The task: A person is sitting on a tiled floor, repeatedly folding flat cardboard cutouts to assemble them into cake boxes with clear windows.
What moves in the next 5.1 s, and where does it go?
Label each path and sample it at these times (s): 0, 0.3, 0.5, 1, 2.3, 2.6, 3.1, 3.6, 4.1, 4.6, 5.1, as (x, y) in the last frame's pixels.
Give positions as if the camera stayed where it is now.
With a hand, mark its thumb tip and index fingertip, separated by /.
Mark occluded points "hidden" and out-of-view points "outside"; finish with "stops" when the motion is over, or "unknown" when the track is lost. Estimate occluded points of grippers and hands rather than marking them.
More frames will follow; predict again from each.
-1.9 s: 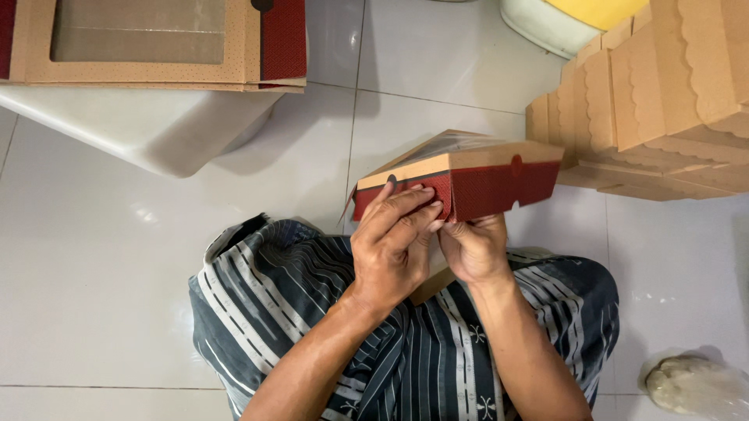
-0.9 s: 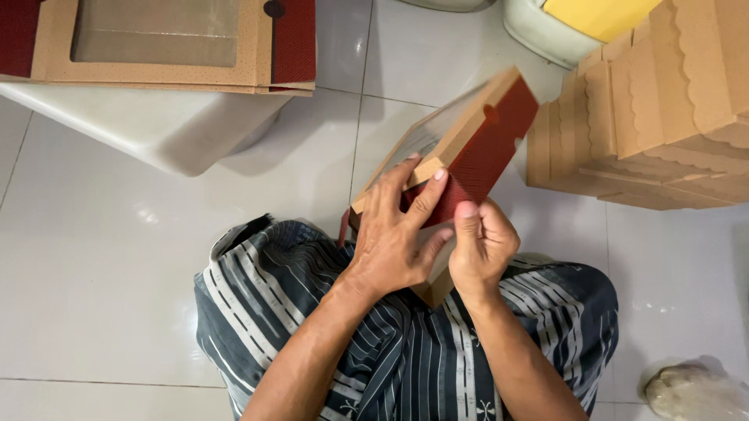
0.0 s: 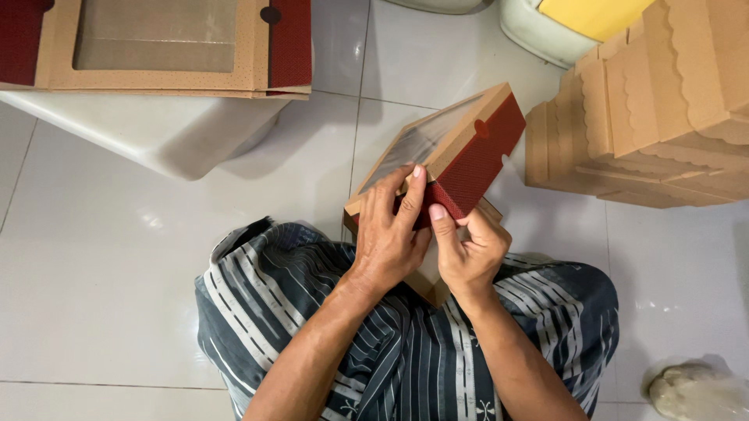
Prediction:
red and tan cardboard cake box with clear window: (447, 181) (435, 191) (421, 186) (435, 183) (469, 187) (475, 178) (431, 183) (446, 190) (446, 179) (435, 166) (424, 164)
left hand: (421, 218)/(422, 168) (390, 211)/(364, 143) (358, 185)/(313, 116) (383, 155)/(351, 104) (410, 203)/(401, 198) (437, 244)/(425, 240) (458, 258)/(443, 260) (446, 250)/(431, 269) (454, 221)/(442, 242) (462, 211)/(458, 250) (435, 198)/(440, 214)
right hand: (430, 201)/(439, 221) (495, 196)/(460, 206) (498, 193)/(516, 179) (417, 230)/(423, 211) (492, 248)/(473, 238) (521, 214)/(510, 211) (458, 199)/(449, 189) (487, 205)/(499, 189) (464, 212)/(472, 183) (475, 203)/(485, 213) (460, 219)/(458, 232)

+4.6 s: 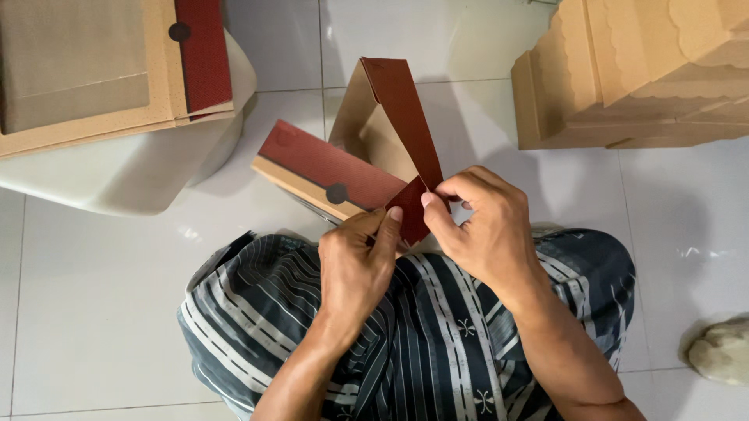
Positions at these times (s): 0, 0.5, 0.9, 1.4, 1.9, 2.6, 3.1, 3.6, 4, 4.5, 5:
red and tan cardboard cake box with clear window: (369, 164) (357, 164) (350, 170) (351, 170) (336, 169) (327, 159) (368, 159) (392, 173) (422, 147) (393, 209) (427, 167)
left hand: (403, 210)/(407, 252) (375, 198)/(386, 214) (371, 225)/(371, 194) (375, 244)/(360, 190) (371, 239)/(350, 200) (367, 227)/(365, 200) (394, 180)/(418, 149) (472, 139)/(481, 89) (330, 41)/outside (331, 142)/(322, 149) (359, 161)/(364, 177)
right hand: (421, 196)/(436, 205) (406, 217)/(407, 231) (395, 242)/(397, 252) (405, 234)/(403, 243) (397, 234)/(395, 242) (406, 205)/(402, 212) (451, 158)/(452, 164) (482, 148)/(496, 126) (527, 174)/(567, 83) (472, 228)/(463, 140) (514, 129)/(494, 121)

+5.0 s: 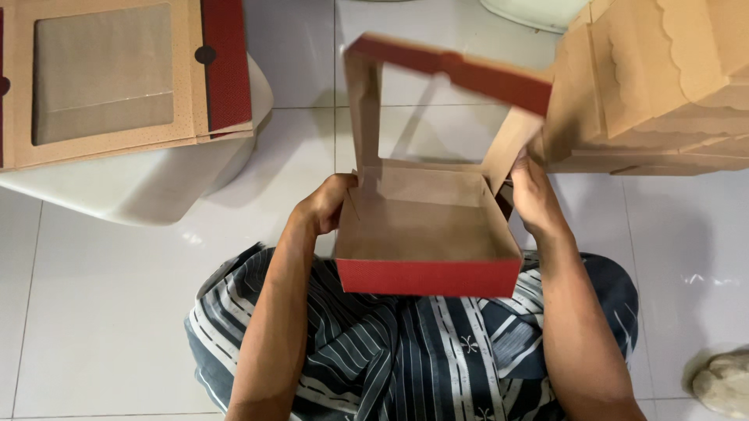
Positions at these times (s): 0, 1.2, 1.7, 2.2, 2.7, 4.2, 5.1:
red and tan cardboard cake box with clear window: (433, 187) (449, 174) (459, 171) (462, 171) (434, 171) (380, 166) (388, 181)
left hand: (368, 178)/(371, 193) (390, 179)/(391, 147) (401, 180)/(399, 142) (404, 187)/(406, 141) (364, 191)/(363, 177) (375, 133)/(379, 154) (367, 161)/(374, 173)
right hand: (519, 155)/(500, 146) (393, 164)/(395, 158) (405, 164)/(404, 161) (410, 169)/(412, 165) (387, 194)/(376, 183) (441, 174)/(450, 175) (464, 181)/(470, 175)

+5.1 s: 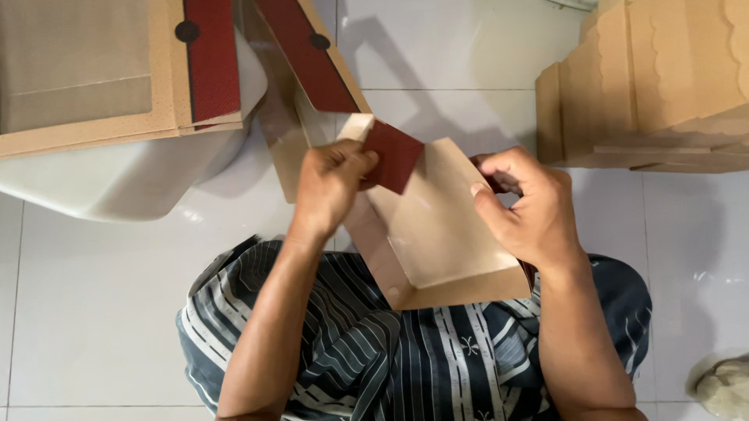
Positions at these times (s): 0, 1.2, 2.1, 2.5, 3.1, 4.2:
red and tan cardboard cake box with clear window: (392, 181) (424, 204) (426, 216) (428, 218) (418, 223) (414, 221)
left hand: (370, 158)/(376, 171) (467, 206)/(467, 226) (460, 209)/(455, 207) (460, 218)/(469, 204) (444, 203)/(454, 193) (447, 224)/(457, 213)
right hand: (476, 184)/(484, 178) (484, 181)/(486, 186) (480, 194)/(484, 213) (484, 195)/(488, 214) (463, 201)/(463, 214) (459, 238)/(456, 202)

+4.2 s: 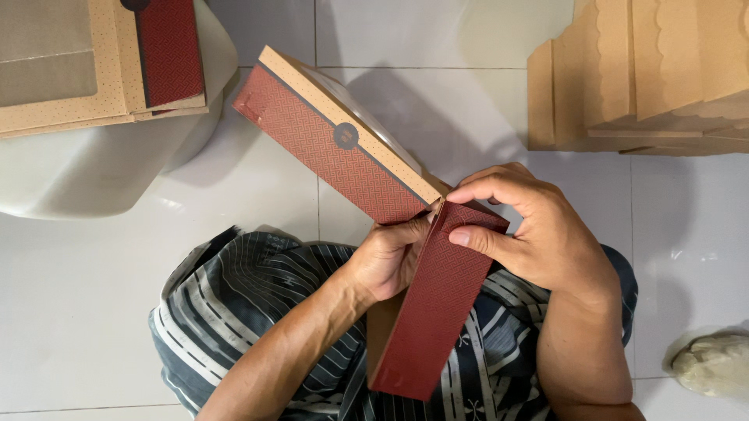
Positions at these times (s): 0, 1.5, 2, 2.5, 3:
red and tan cardboard cake box with clear window: (404, 216) (419, 230) (425, 167) (434, 138) (446, 167)
left hand: (439, 218)/(449, 206) (432, 253)/(465, 216) (366, 199)/(324, 168) (356, 169)/(350, 135) (332, 173)/(353, 118)
right hand: (453, 234)/(449, 196) (425, 231)/(446, 156) (534, 182)/(543, 106) (511, 146)/(512, 106) (515, 136)/(505, 126)

